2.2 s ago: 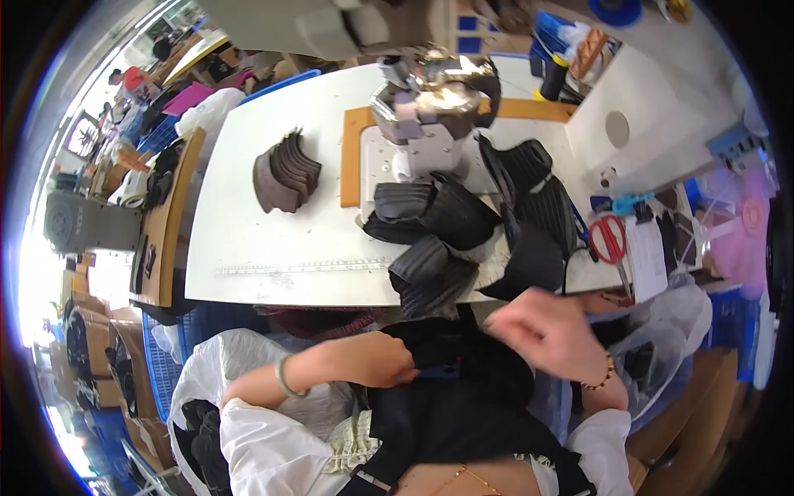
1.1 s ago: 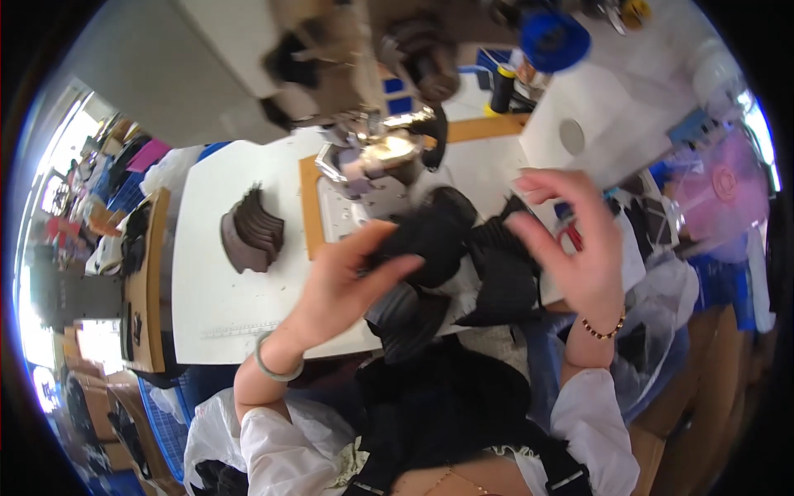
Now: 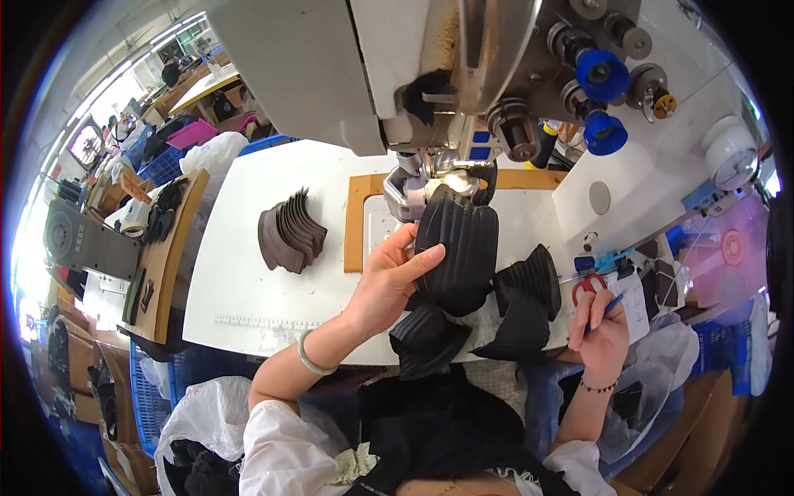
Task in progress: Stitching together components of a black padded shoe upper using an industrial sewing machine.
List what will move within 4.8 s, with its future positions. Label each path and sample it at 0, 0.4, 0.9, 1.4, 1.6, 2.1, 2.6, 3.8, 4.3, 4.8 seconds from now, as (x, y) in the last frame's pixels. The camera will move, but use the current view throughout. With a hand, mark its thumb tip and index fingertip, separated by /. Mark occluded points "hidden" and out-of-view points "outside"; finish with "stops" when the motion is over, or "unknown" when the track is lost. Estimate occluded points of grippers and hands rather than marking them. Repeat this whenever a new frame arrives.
black ribbed padded shoe piece: (457, 246) (456, 235) (464, 239) (454, 237) (455, 236) (457, 235) (460, 243) (465, 242) (463, 234) (465, 230)
curved brown leather strip: hidden hidden hidden (271, 240) (275, 231) (263, 207) (427, 259) (440, 265) (443, 262) (445, 258)
blue-handled thread snips: (604, 312) (473, 291) (492, 286) (483, 289) (483, 292) (479, 292) (480, 293) (495, 291) (492, 282) (495, 277)
left hand: (434, 246)/(440, 231) (440, 234)/(447, 225) (425, 227)/(432, 247) (283, 222)/(267, 229) (284, 221)/(267, 225) (282, 206)/(270, 197) (416, 218)/(420, 200) (401, 249)/(430, 214) (403, 238)/(428, 202) (405, 235)/(431, 199)
right hand: (594, 324)/(590, 307) (487, 257)/(461, 216) (476, 248)/(459, 204) (473, 252)/(459, 206) (482, 243)/(461, 209) (483, 240)/(455, 210) (481, 245)/(456, 218) (485, 256)/(462, 217) (470, 255)/(463, 211) (474, 251)/(463, 209)

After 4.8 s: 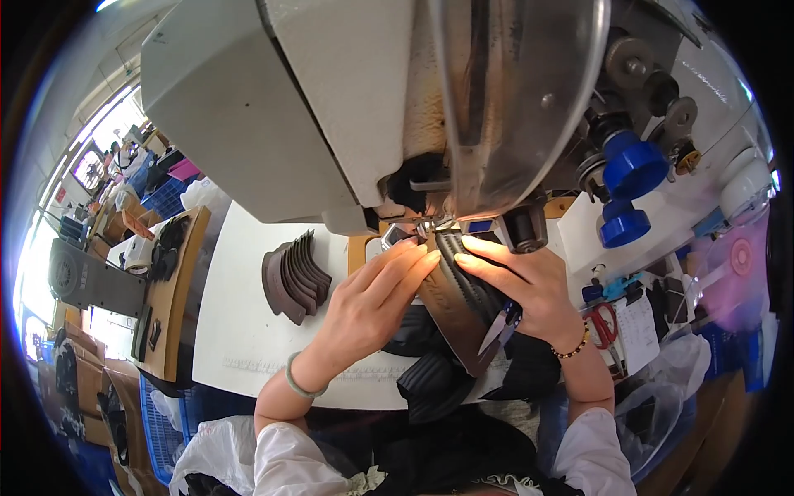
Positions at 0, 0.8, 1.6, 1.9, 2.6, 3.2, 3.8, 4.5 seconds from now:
black ribbed padded shoe piece: (469, 280) (474, 282) (474, 270) (474, 268) (485, 264) stops
curved brown leather strip: (449, 310) (453, 308) (460, 311) (459, 304) (446, 291) stops
blue-handled thread snips: (501, 326) (506, 327) (518, 322) (512, 319) (534, 206) hidden hidden hidden
left hand: (407, 288)/(432, 253) (409, 287)/(432, 255) (406, 304)/(432, 271) (411, 288)/(430, 261) (365, 220)/(365, 210) (395, 225)/(394, 208) (394, 220)/(398, 211) (365, 205)/(370, 199)
right hand: (478, 302)/(466, 261) (480, 298)/(466, 265) (486, 302)/(466, 275) (482, 294)/(467, 266) (520, 205)/(522, 190) (493, 208)/(492, 192) (485, 219)/(486, 195) (508, 205)/(511, 184)

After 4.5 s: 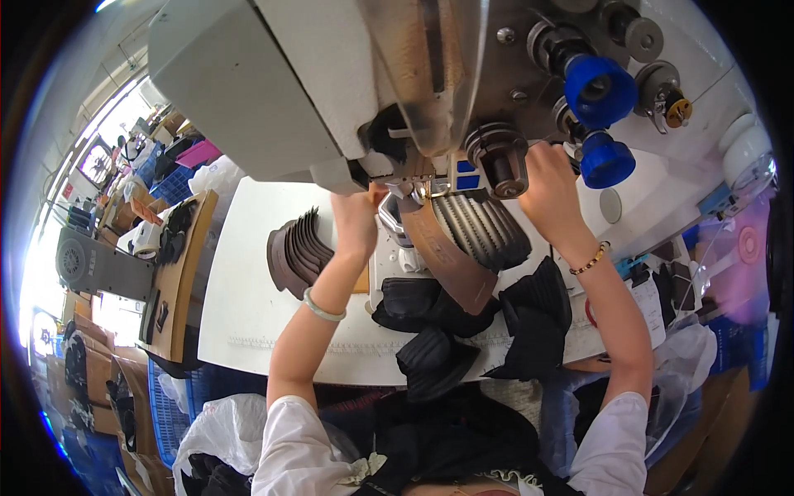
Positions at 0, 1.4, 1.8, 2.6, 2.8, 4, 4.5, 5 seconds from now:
black ribbed padded shoe piece: (484, 228) (468, 234) (476, 232) (469, 234) (465, 230) (458, 224) stops
curved brown leather strip: (444, 257) (440, 271) (458, 273) (453, 275) (452, 274) (435, 252) (440, 258) (432, 247)
blue-handled thread snips: hidden (515, 265) (526, 260) (518, 266) (509, 265) (501, 279) (499, 276) (496, 269)
left hand: (367, 180)/(373, 174) (403, 265)/(428, 238) (427, 272)/(438, 237) (421, 277)/(437, 247) (415, 284)/(434, 247) (407, 270)/(424, 239) (412, 278)/(429, 249) (408, 261)/(424, 234)
right hand: (510, 178)/(511, 156) (504, 252)/(477, 232) (506, 249)/(481, 229) (503, 252)/(483, 228) (499, 252)/(477, 228) (495, 258)/(467, 231) (493, 260)/(468, 234) (490, 251)/(466, 225)

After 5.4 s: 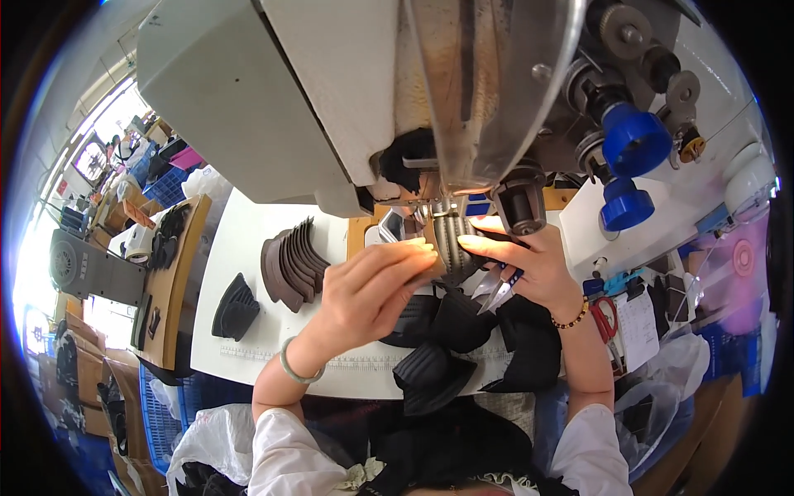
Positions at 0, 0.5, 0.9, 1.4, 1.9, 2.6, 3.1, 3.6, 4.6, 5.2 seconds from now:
black ribbed padded shoe piece: (454, 242) (454, 242) (452, 238) (458, 235) (458, 233) (488, 231) (491, 237) (491, 241) (491, 219) (491, 219)
black ribbed padded shoe piece: (433, 379) (433, 379) (433, 379) (433, 379) (433, 379) (433, 379) (433, 379) (433, 379) (433, 379) (393, 336)
curved brown leather strip: (427, 254) (431, 255) (430, 241) (428, 235) (428, 232) (411, 223) (412, 223) (416, 226) hidden hidden
blue-handled thread snips: (499, 286) (499, 289) (494, 283) (496, 280) (515, 278) (511, 269) (507, 265) (508, 270) (550, 331) (524, 334)
left hand: (410, 280)/(423, 252) (410, 289)/(433, 261) (419, 279)/(435, 252) (421, 274)/(435, 260) (415, 267)/(433, 252) (416, 250)/(418, 236) (408, 244)/(414, 232) (406, 247)/(414, 230) (413, 394)/(420, 357) (398, 342)/(408, 323)
right hand: (484, 270)/(466, 243) (487, 269)/(470, 248) (485, 266)/(469, 242) (489, 256)/(472, 237) (508, 255)/(486, 237) (503, 244)/(481, 223) (504, 238)/(481, 218) (503, 248)/(481, 225) (550, 316)/(535, 293) (523, 337)/(507, 311)

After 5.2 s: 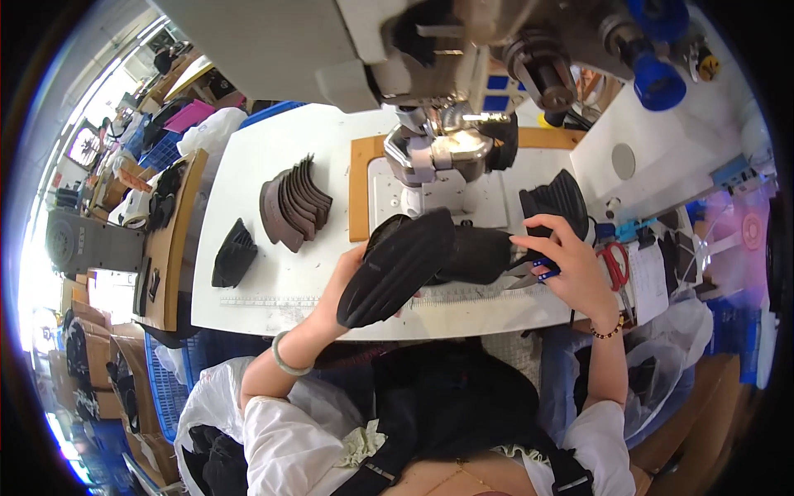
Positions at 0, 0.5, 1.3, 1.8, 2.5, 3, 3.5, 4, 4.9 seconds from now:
black ribbed padded shoe piece: (397, 267) (471, 244) (478, 203) (477, 201) (481, 204) (483, 194) (483, 191) (489, 188) (489, 188)
curved brown leather strip: (274, 219) (274, 219) (259, 203) (421, 214) (449, 234) (457, 228) (461, 226) (469, 222) (469, 225)
blue-handled thread snips: (533, 269) (517, 309) (526, 250) (502, 261) (513, 259) (514, 248) (518, 243) (528, 231) (545, 220)
left hand: (403, 272)/(413, 253) (428, 282)/(448, 263) (255, 195)/(243, 190) (404, 233)/(421, 169) (409, 211)/(434, 172) (407, 205)/(431, 158) (409, 203)/(430, 159) (409, 194)/(429, 161) (413, 209)/(436, 177)
right hand: (533, 274)/(516, 243) (499, 269)/(501, 220) (492, 228)/(480, 182) (495, 220)/(476, 179) (501, 224)/(478, 180) (493, 222)/(476, 171) (496, 217)/(481, 165) (498, 209)/(483, 159) (520, 210)/(486, 184)

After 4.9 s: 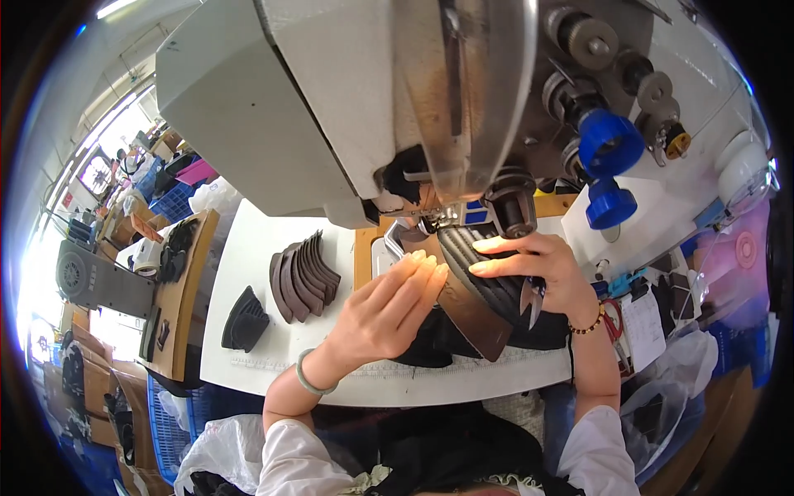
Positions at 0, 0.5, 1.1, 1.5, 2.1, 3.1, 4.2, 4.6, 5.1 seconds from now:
black ribbed padded shoe piece: hidden hidden hidden hidden hidden hidden hidden (200, 241) (251, 318)
curved brown leather strip: (465, 306) (457, 293) (454, 298) (454, 298) (450, 295) (441, 279) stops
blue-handled thread snips: (533, 298) (515, 295) (510, 303) (514, 304) (491, 332) hidden hidden (577, 200) (567, 207)
left hand: (415, 293)/(434, 267) (414, 277)/(431, 252) (415, 296)/(436, 271) (416, 298)/(437, 273) (416, 299)/(437, 271) (408, 218)/(408, 208) (383, 208)/(385, 206) (176, 228)/(170, 230) (246, 298)/(239, 293)
right hand: (512, 288)/(479, 271) (497, 292)/(471, 254) (499, 286)/(468, 262) (498, 284)/(470, 265) (493, 289)/(467, 275) (512, 208)/(510, 190) (508, 200)/(511, 181) (561, 206)/(566, 173) (548, 202)/(558, 179)

